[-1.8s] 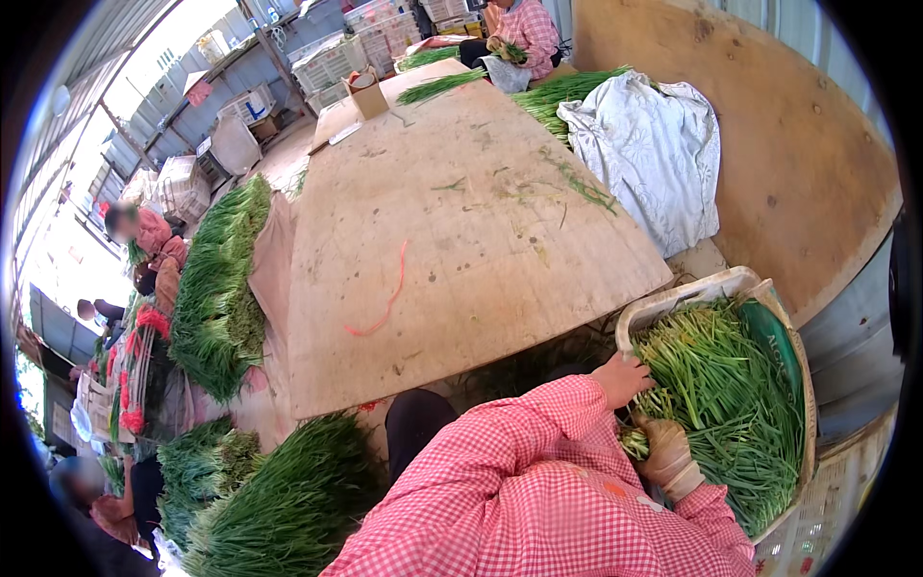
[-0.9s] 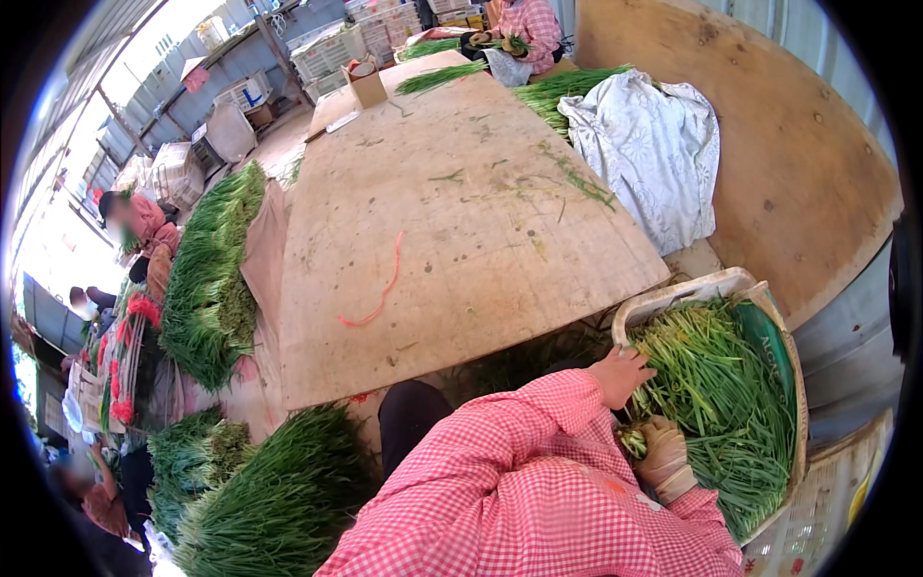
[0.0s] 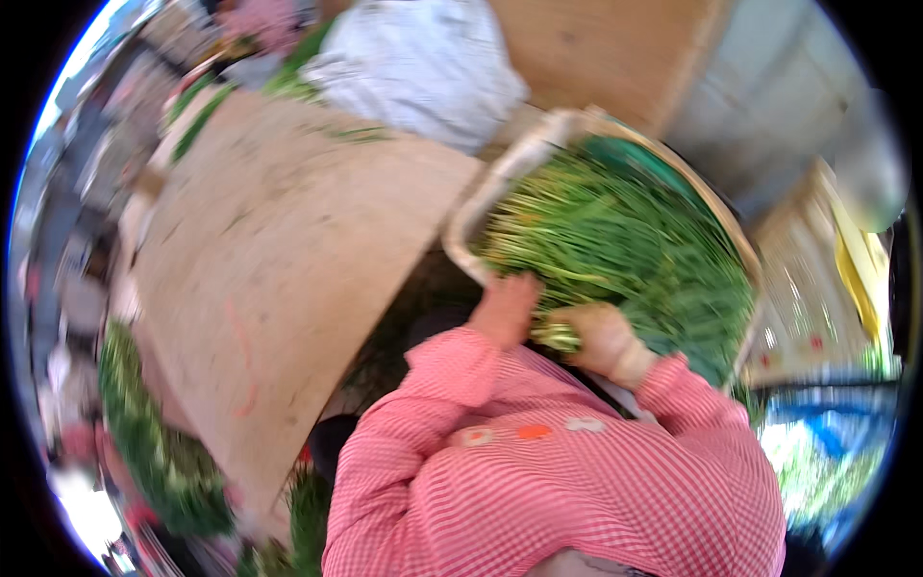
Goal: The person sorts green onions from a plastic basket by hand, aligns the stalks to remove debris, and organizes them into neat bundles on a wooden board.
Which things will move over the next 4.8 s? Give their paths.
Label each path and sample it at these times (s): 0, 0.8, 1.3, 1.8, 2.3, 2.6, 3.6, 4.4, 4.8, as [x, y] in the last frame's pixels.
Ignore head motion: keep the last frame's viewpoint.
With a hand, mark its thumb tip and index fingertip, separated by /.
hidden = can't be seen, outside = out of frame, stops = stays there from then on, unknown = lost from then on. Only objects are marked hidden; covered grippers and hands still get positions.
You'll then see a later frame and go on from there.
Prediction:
bunch of green onions: [574, 338] [568, 350] [631, 301] [610, 314] [598, 302] [634, 307] [388, 264] [342, 335] [328, 306]
left hand: [526, 320]/[532, 291] [525, 322]/[558, 293] [552, 310]/[565, 270] [583, 338]/[584, 282] [568, 338]/[569, 284] [570, 318]/[581, 284] [342, 329]/[424, 307] [356, 372]/[386, 346] [376, 381]/[370, 339]
right hand: [567, 349]/[557, 322] [553, 358]/[552, 339] [615, 276]/[621, 241] [589, 311]/[597, 268] [582, 296]/[591, 266] [621, 294]/[634, 261] [338, 364]/[279, 384] [416, 444]/[382, 457] [334, 319]/[328, 322]

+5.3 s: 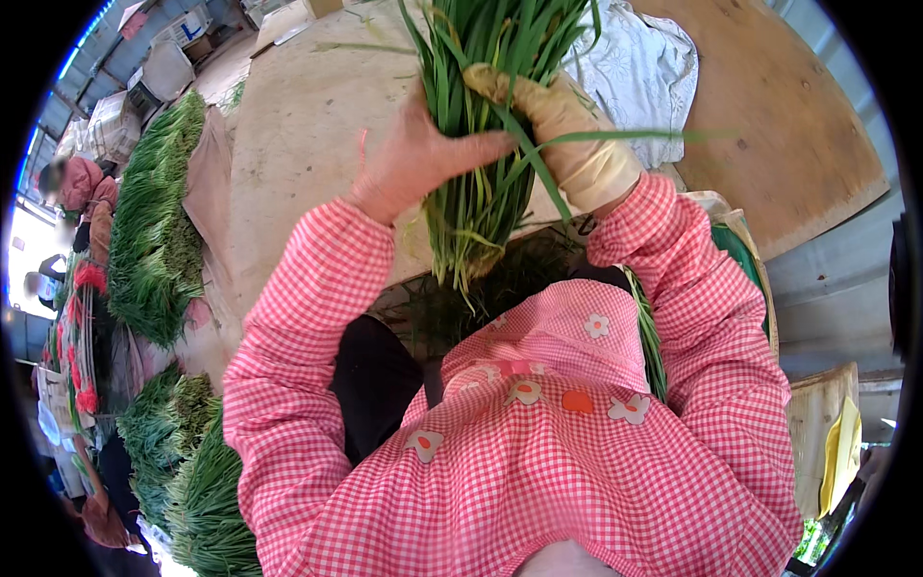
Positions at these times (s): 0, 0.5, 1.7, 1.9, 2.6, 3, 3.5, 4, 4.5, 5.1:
bunch of green onions: [483, 123] [441, 90] [356, 219] [342, 218] [336, 244] [330, 246] [322, 271] [351, 293] [363, 277] [361, 269]
left hand: [511, 147]/[480, 80] [472, 118]/[431, 57] [209, 180]/[214, 171] [207, 195]/[217, 203] [214, 244]/[227, 242] [209, 242]/[219, 238] [197, 255]/[201, 241] [229, 218]/[238, 206] [253, 229]/[272, 221] [267, 228]/[286, 219]
right hand: [478, 75]/[463, 67] [402, 52]/[385, 26] [556, 218]/[565, 204] [633, 197]/[633, 192] [508, 279]/[500, 300] [465, 295]/[446, 265] [608, 248]/[591, 263] [457, 310]/[434, 268] [480, 280]/[457, 253] [518, 277]/[502, 269]

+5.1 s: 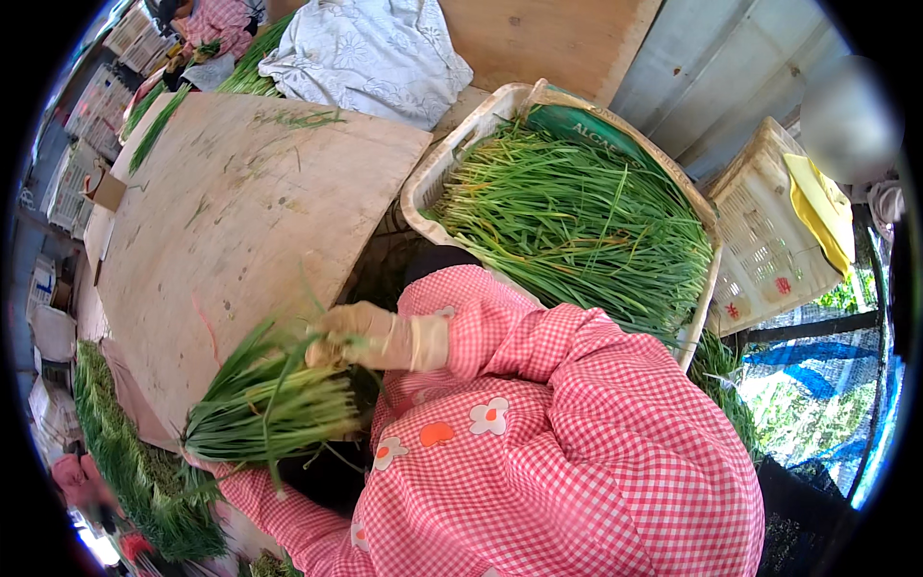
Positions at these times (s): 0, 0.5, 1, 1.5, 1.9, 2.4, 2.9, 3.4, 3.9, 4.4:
bunch of green onions: [267, 404] [244, 392] [286, 373] [269, 378] [278, 358] [289, 326] [266, 331] [276, 372] [275, 357] [255, 354]
left hand: [187, 431]/[191, 414] [208, 405]/[215, 395] [218, 432]/[215, 416] [263, 364]/[271, 342] [258, 318]/[266, 301] [252, 281]/[263, 269] [185, 395]/[190, 372] [195, 427]/[194, 407] [209, 419]/[209, 403] [200, 431]/[196, 408]
right hand: [333, 349]/[321, 350] [307, 397]/[295, 354] [299, 285]/[305, 273] [567, 257]/[564, 229] [664, 291]/[691, 288] [652, 291]/[680, 258] [683, 269]/[695, 260] [353, 384]/[328, 362] [398, 262]/[396, 261] [297, 370]/[294, 374]

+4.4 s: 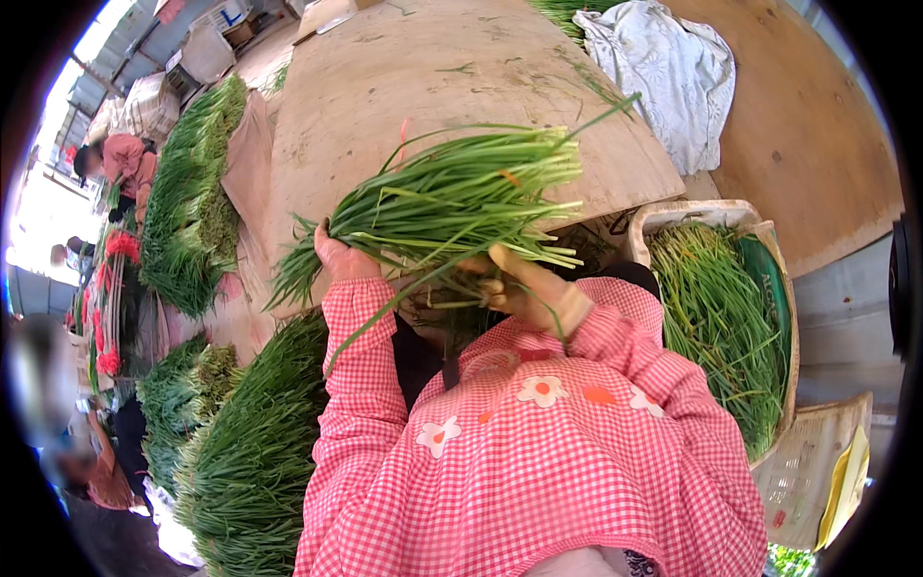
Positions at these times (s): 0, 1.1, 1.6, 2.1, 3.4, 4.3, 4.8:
bunch of green onions: [433, 209] [422, 238] [410, 248] [416, 257] [385, 264] [400, 266] [378, 292]
left hand: [320, 219]/[337, 200] [327, 237]/[347, 216] [311, 252]/[329, 233] [320, 250]/[340, 229] [297, 288]/[309, 272] [294, 259]/[304, 258] [253, 268]/[262, 275]
right hand: [496, 253]/[473, 253] [453, 274]/[458, 268] [580, 342]/[577, 359] [473, 277]/[476, 296] [580, 222]/[558, 234] [598, 182]/[584, 206] [530, 239]/[520, 238]

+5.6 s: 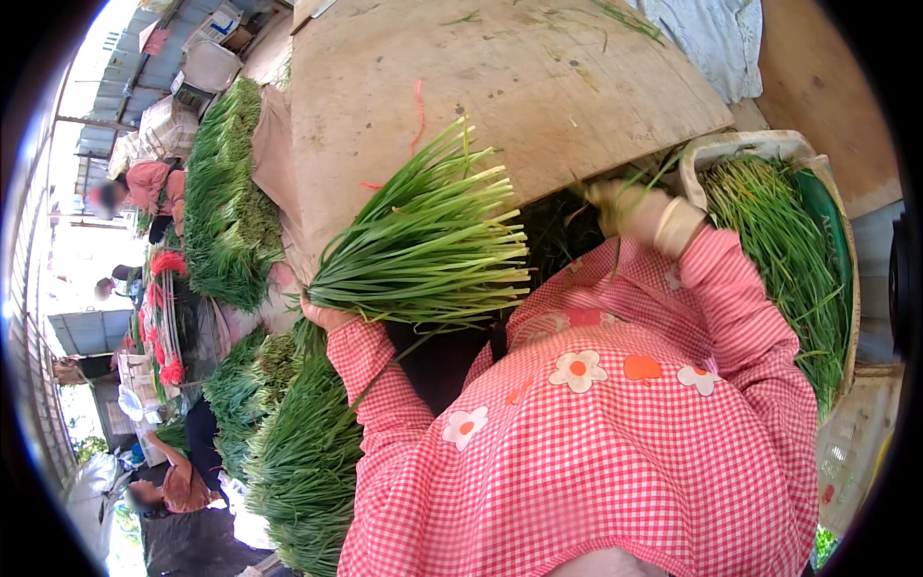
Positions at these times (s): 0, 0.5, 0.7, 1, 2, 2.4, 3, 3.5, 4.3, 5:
bunch of green onions: [411, 248] [428, 253] [442, 251] [433, 257] [434, 255] [429, 255] [437, 255] stops
left hand: [301, 285]/[315, 254] [321, 295]/[331, 272] [339, 293]/[351, 272] [341, 300]/[350, 281] [342, 300]/[350, 280] [342, 293]/[352, 275] [341, 296]/[350, 280] [344, 294]/[352, 276] [349, 291]/[359, 271] [358, 289]/[363, 272]
right hand: [619, 233]/[603, 203] [472, 160]/[474, 165] [474, 148]/[480, 159] [558, 146]/[561, 165] [603, 215]/[607, 221] [461, 255]/[466, 240] [598, 249]/[603, 249] [483, 271]/[479, 282] [464, 280]/[466, 280] [645, 140]/[650, 165]

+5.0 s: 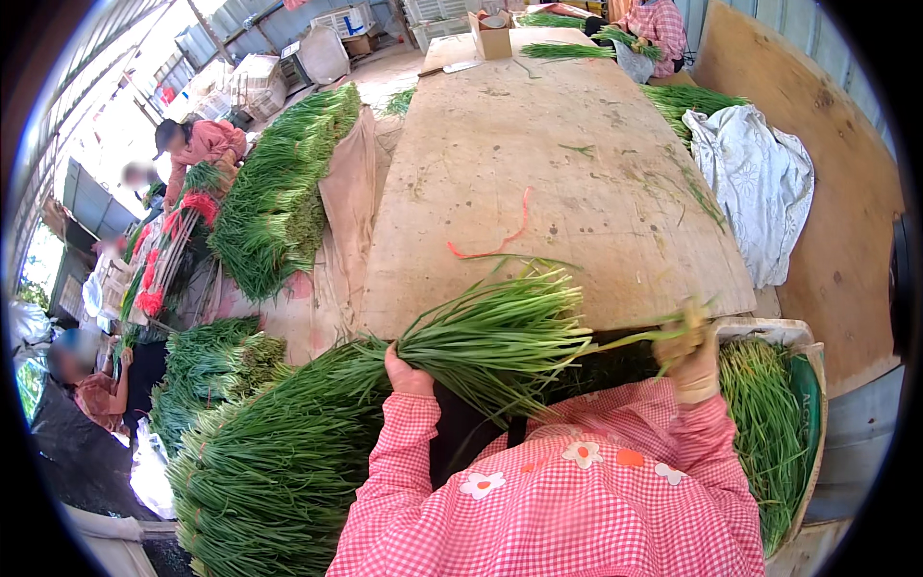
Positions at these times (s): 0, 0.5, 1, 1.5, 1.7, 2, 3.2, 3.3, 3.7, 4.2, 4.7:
bunch of green onions: [483, 339] [482, 338] [476, 347] [474, 349] [469, 355] [456, 356] [441, 319] [448, 327] [423, 327] [449, 337] [454, 354]
left hand: [396, 338]/[409, 325] [392, 336]/[405, 323] [392, 336]/[405, 325] [364, 324]/[378, 317] [330, 311]/[344, 311] [323, 293]/[330, 306] [337, 294]/[353, 281] [344, 302]/[359, 287] [337, 327]/[350, 315] [349, 337]/[363, 323] [353, 347]/[367, 330]
right hand: [697, 312]/[693, 332] [612, 300]/[613, 253] [555, 355]/[550, 308] [603, 374]/[600, 375] [628, 354]/[620, 350] [593, 373]/[581, 369] [567, 388]/[563, 349] [556, 353]/[551, 330] [603, 302]/[597, 315] [543, 360]/[533, 369] [573, 337]/[561, 322]

